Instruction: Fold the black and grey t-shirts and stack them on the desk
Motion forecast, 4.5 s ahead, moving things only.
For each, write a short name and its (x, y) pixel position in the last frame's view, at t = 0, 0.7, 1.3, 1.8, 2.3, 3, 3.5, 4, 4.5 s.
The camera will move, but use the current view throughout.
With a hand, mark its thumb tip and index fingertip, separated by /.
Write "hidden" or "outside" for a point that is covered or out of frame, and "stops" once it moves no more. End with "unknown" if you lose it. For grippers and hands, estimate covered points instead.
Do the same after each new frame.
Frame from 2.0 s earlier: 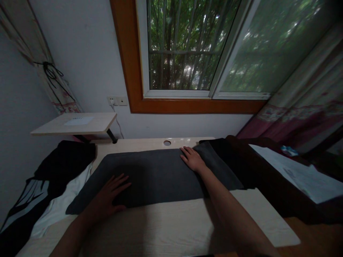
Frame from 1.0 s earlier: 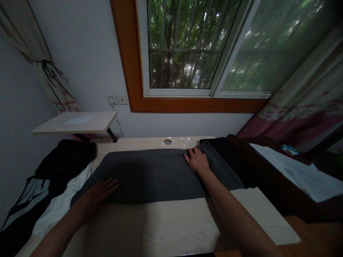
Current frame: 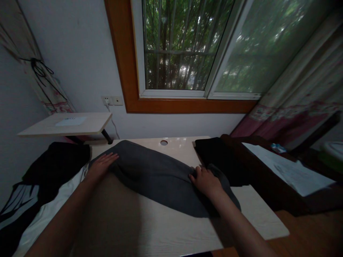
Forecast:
grey t-shirt: (163, 179) (163, 180) (163, 179) (164, 183) (157, 190) (155, 190) (163, 187) (164, 188) (157, 186)
left hand: (109, 164)/(119, 158) (102, 170)/(90, 164) (115, 152)/(113, 143) (119, 152)/(114, 146) (123, 147)/(119, 142) (129, 159)/(120, 149) (135, 149)/(129, 141) (146, 168)/(138, 155) (135, 165)/(130, 153)
right hand: (191, 175)/(196, 173) (170, 162)/(173, 158) (178, 176)/(176, 173) (182, 188)/(180, 186) (168, 194)/(168, 193) (160, 163)/(161, 153) (170, 153)/(172, 148) (169, 164)/(172, 152) (169, 166)/(171, 158)

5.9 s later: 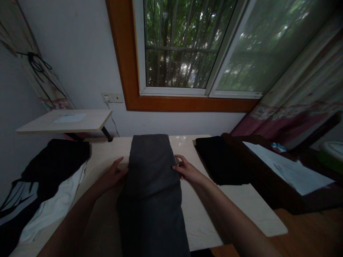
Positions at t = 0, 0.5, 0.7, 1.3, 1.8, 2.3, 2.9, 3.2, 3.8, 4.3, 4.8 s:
grey t-shirt: (152, 189) (153, 187) (153, 187) (153, 187) (153, 181) (153, 183) (152, 187) stops
left hand: (128, 170)/(124, 159) (134, 160)/(127, 149) (134, 160)/(128, 151) (134, 161)/(134, 154) (133, 152)/(127, 144) (133, 176)/(129, 159) (128, 199)/(132, 173) (122, 204)/(130, 181) (146, 177)/(149, 166) (136, 171)/(136, 162) (122, 176)/(128, 168)
right hand: (173, 167)/(174, 157) (173, 159)/(174, 148) (172, 159)/(174, 149) (172, 162)/(170, 152) (169, 154)/(168, 145) (173, 169)/(172, 157) (175, 187)/(170, 178) (178, 193)/(172, 183) (163, 167)/(161, 157) (167, 167)/(167, 157) (179, 169)/(172, 161)

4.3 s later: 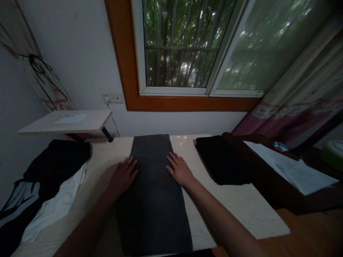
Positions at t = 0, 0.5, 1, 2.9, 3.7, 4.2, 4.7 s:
grey t-shirt: (153, 186) (153, 186) (153, 186) (149, 176) (151, 175) (151, 184) (151, 183)
left hand: (136, 171)/(137, 162) (122, 176)/(129, 168) (120, 190)/(131, 186) unknown
right hand: (167, 167)/(167, 157) (180, 168)/(172, 161) (181, 183)/(172, 175) (179, 165)/(175, 173) (174, 181)/(174, 163) (177, 192)/(177, 170) (170, 171)/(165, 170)

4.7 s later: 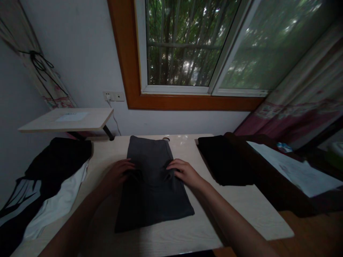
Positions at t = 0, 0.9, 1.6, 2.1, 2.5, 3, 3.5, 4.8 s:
grey t-shirt: (152, 183) (151, 167) (152, 169) (153, 170) (152, 170) (153, 180) (152, 180) (152, 178)
left hand: (127, 173)/(134, 169) (131, 136)/(126, 131) (134, 151)/(129, 145) (125, 203)/(129, 176) (122, 202)/(126, 184) (119, 194)/(124, 179) (129, 152)/(125, 147) (146, 159)/(146, 151)
right hand: (172, 171)/(167, 170) (168, 139)/(169, 133) (169, 153)/(170, 146) (180, 180)/(176, 165) (181, 181)/(176, 169) (181, 179)/(177, 170) (167, 153)/(165, 148) (158, 159)/(157, 149)

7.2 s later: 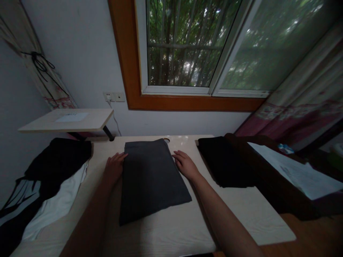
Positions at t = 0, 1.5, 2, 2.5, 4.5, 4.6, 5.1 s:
left hand: (121, 161)/(127, 155) (118, 203)/(126, 187) (112, 194)/(126, 190) (113, 195)/(128, 192) (126, 188)/(119, 169) (126, 191)/(118, 171) (142, 171)/(144, 159)
right hand: (177, 160)/(172, 156) (185, 188)/(176, 177) (185, 186)/(177, 183) (185, 187)/(177, 184) (172, 164)/(174, 152) (173, 163)/(174, 153) (171, 159)/(167, 151)

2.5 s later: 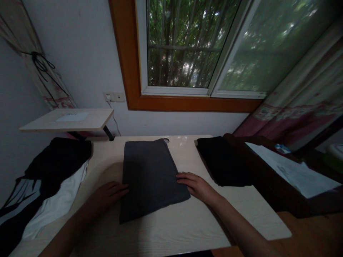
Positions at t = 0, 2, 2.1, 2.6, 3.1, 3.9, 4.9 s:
left hand: (114, 194)/(128, 190) (127, 186)/(120, 168) (126, 190)/(118, 170) (142, 169)/(144, 158) (143, 170)/(140, 159) (119, 167)/(121, 161) (117, 165)/(120, 159)
right hand: (185, 185)/(176, 182) (172, 163)/(174, 152) (172, 162)/(174, 152) (170, 158)/(167, 150) (150, 165)/(148, 156) (171, 159)/(167, 153) (174, 159)/(171, 159)

